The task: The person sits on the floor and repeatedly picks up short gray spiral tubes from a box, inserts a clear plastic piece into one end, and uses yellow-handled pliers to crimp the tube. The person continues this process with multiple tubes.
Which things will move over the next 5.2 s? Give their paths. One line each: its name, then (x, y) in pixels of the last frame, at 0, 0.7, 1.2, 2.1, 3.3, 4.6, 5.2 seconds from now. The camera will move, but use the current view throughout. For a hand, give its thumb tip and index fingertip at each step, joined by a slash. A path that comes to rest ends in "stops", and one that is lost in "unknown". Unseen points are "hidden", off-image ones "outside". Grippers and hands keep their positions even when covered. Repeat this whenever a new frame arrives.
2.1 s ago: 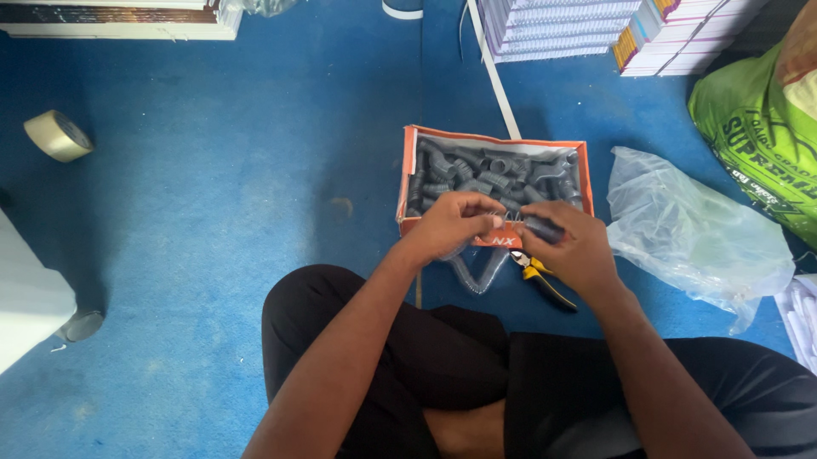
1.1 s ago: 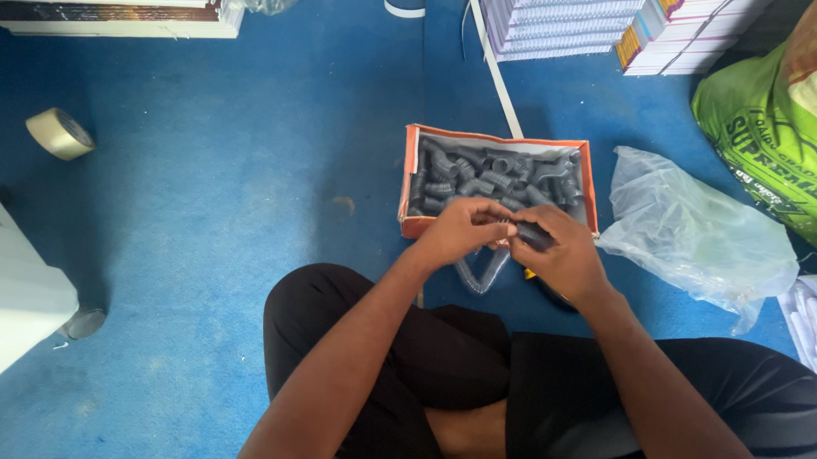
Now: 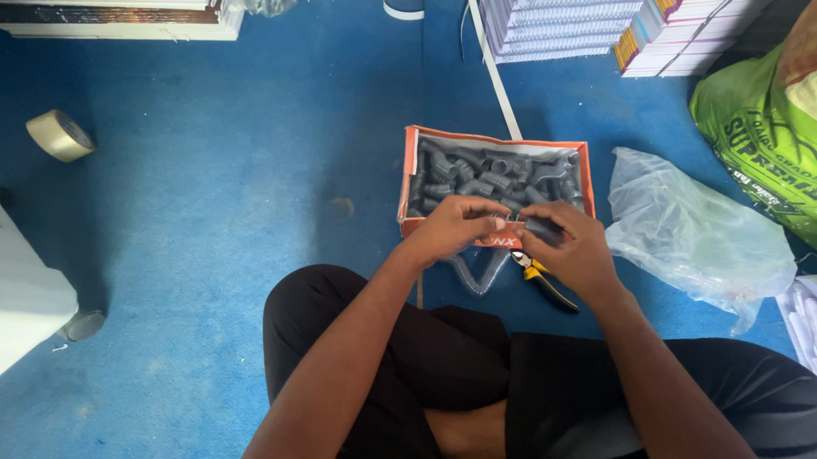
short gray spiral tube: (543, 229) (529, 234) (530, 238) (543, 230) (529, 239) (534, 230) (523, 235)
right hand: (520, 235)/(525, 211) (507, 246)/(509, 211) (508, 246)/(510, 220) (517, 236)/(524, 209) (509, 250)/(508, 222) (516, 239)/(516, 213) (507, 251)/(507, 219)

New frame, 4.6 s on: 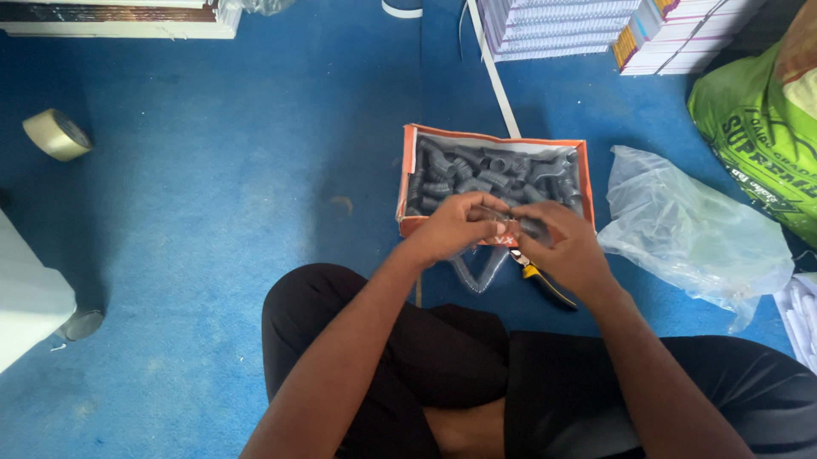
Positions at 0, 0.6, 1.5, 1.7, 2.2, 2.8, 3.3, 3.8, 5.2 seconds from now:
long clear spiral coil: (488, 227) (486, 228) (466, 239) (466, 240) (473, 245) (473, 247) (470, 251) (466, 255) (463, 255)
short gray spiral tube: (532, 228) (522, 233) (517, 215) (517, 216) (516, 229) (520, 232) stops
left hand: (502, 226)/(508, 209) (503, 232)/(506, 213) (493, 216)/(507, 202) (495, 220)/(506, 204) (500, 230)/(507, 213) (498, 234)/(508, 213) (504, 231)/(515, 222) (513, 230)/(506, 226) (510, 224)/(503, 226)
right hand: (515, 237)/(515, 211) (506, 250)/(506, 218) (527, 233)/(529, 190) (514, 246)/(520, 199) (510, 246)/(510, 216) (512, 246)/(514, 220) (518, 243)/(516, 217) (509, 249)/(509, 223) (509, 245)/(507, 218)

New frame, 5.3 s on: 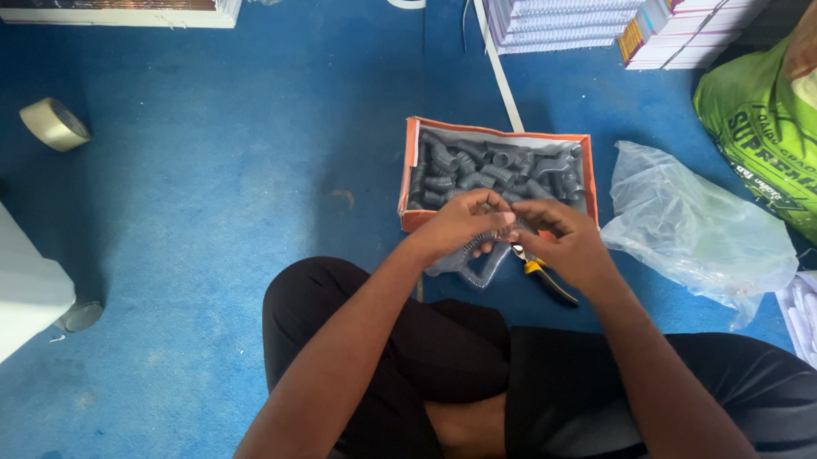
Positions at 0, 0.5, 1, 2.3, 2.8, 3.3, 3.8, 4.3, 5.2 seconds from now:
yellow-handled pliers: (537, 269) (537, 269) (537, 269) (536, 262) (532, 252) (517, 239) (520, 233) stops
long clear spiral coil: (465, 249) (465, 246) (461, 243) (449, 223) (448, 221) (445, 221) (445, 225) (447, 228) (452, 228)
short gray spiral tube: (523, 228) (518, 226) (515, 220) (504, 171) (501, 167) (500, 164) (506, 170) (515, 181) (514, 178)
left hand: (511, 218)/(509, 218) (508, 222)/(515, 216) (500, 213)/(508, 212) (470, 177)/(477, 176) (467, 174)/(474, 173) (457, 171)/(464, 170) (463, 179)/(472, 176) (473, 185)/(484, 187) (476, 180)/(483, 183)
right hand: (515, 236)/(514, 206) (524, 228)/(523, 198) (530, 216)/(526, 201) (552, 283)/(551, 272) (526, 270)/(537, 267) (542, 259)/(506, 246) (537, 250)/(505, 234) (541, 253)/(516, 254) (524, 234)/(510, 245)

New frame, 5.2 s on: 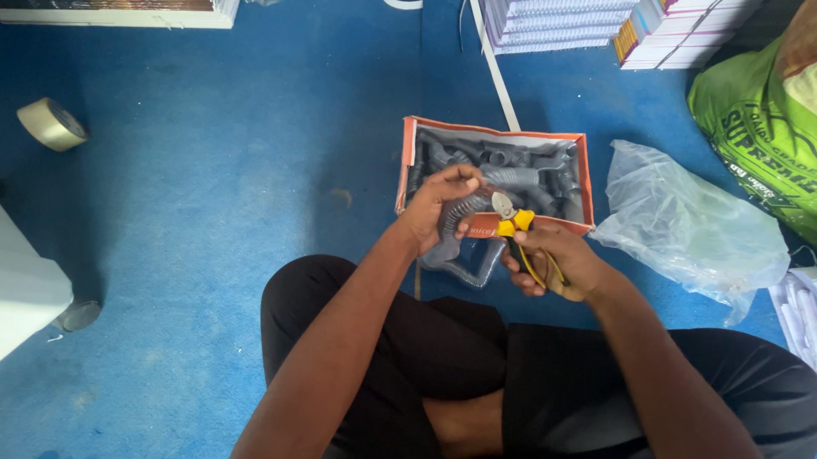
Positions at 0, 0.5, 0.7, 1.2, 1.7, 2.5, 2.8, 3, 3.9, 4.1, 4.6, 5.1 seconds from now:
yellow-handled pliers: (520, 232) (522, 248) (532, 249) (550, 266) stops
long clear spiral coil: (449, 227) (442, 231) (441, 231) (444, 235) (447, 243) (447, 247) (445, 252) (441, 250) (444, 237) (448, 233) (466, 238) (475, 243)
short gray spiral tube: (511, 177) (488, 170) (484, 174) (488, 194) (503, 209) (512, 206) (510, 205) (514, 199) (523, 184) (508, 184) hidden hidden
left hand: (473, 179)/(480, 182) (457, 159)/(464, 176) (453, 157)/(455, 179) (458, 168)/(455, 189) (487, 191)/(484, 204) (490, 200)/(503, 194) (502, 218)/(504, 199) (499, 211)/(496, 190) (463, 158)/(480, 184) (454, 154)/(478, 178) (484, 176)/(498, 188) (501, 192)/(490, 179)
right hand: (521, 233)/(507, 244) (525, 264)/(526, 273) (537, 270)/(548, 273) (537, 244)/(545, 238) (512, 228)/(507, 204) (522, 228)/(520, 194) (522, 222)/(522, 196) (536, 210)/(536, 189) (553, 189)/(545, 187) (551, 190)/(562, 175) (478, 245)/(478, 229) (491, 234)/(490, 228)

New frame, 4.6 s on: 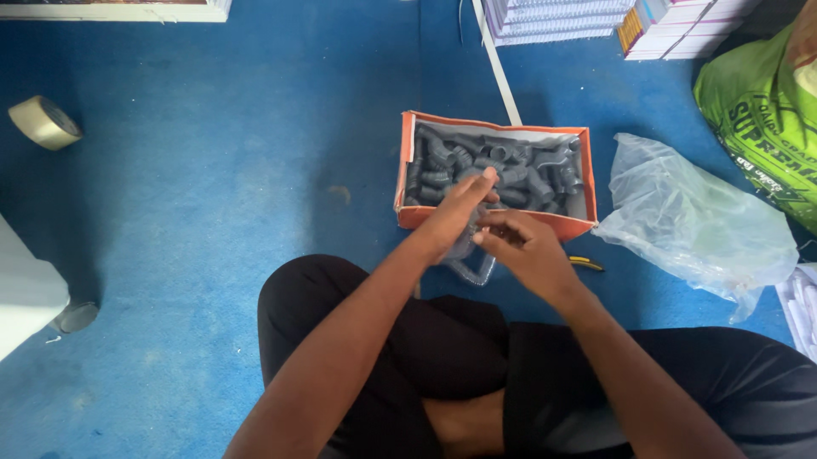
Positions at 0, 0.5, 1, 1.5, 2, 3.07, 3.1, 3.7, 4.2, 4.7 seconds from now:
long clear spiral coil: (467, 235) (477, 239) (496, 203) (488, 203) (490, 203) stops
left hand: (486, 171)/(500, 183) (502, 188)/(492, 174) (508, 204)/(504, 211) (507, 205)/(510, 203) (508, 207)/(511, 205) (507, 210)/(506, 196) (506, 209)/(505, 196) (514, 222)/(512, 198) (510, 210)/(508, 205) (514, 215)/(506, 213)
right hand: (480, 241)/(479, 225) (492, 230)/(492, 223) (523, 205)/(521, 201) (509, 219)/(505, 217) (511, 220)/(509, 210) (532, 207)/(524, 203) (532, 207)/(524, 203) (525, 216)/(519, 213) (550, 201)/(543, 204) (531, 212)/(527, 210)

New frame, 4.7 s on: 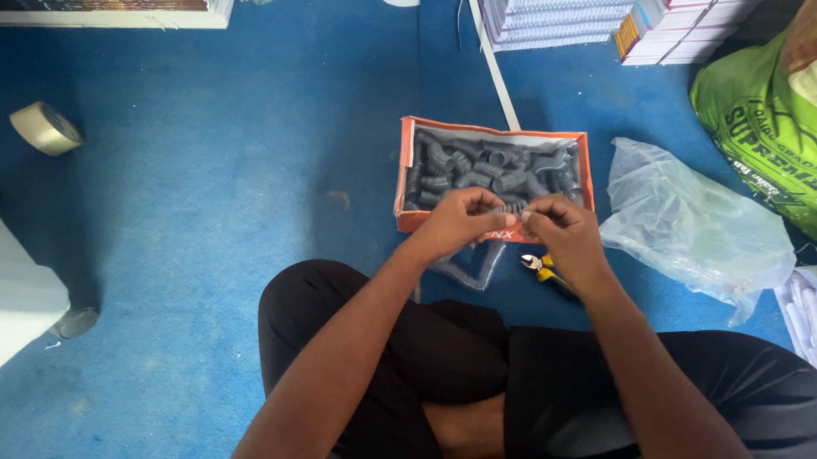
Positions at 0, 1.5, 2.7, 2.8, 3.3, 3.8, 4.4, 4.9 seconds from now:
right hand: (529, 216)/(526, 214) (512, 230)/(517, 210) (509, 233)/(511, 208) (512, 231)/(513, 208) (523, 228)/(526, 204) (521, 237)/(521, 213) (507, 240)/(511, 215) (511, 229)/(516, 211)

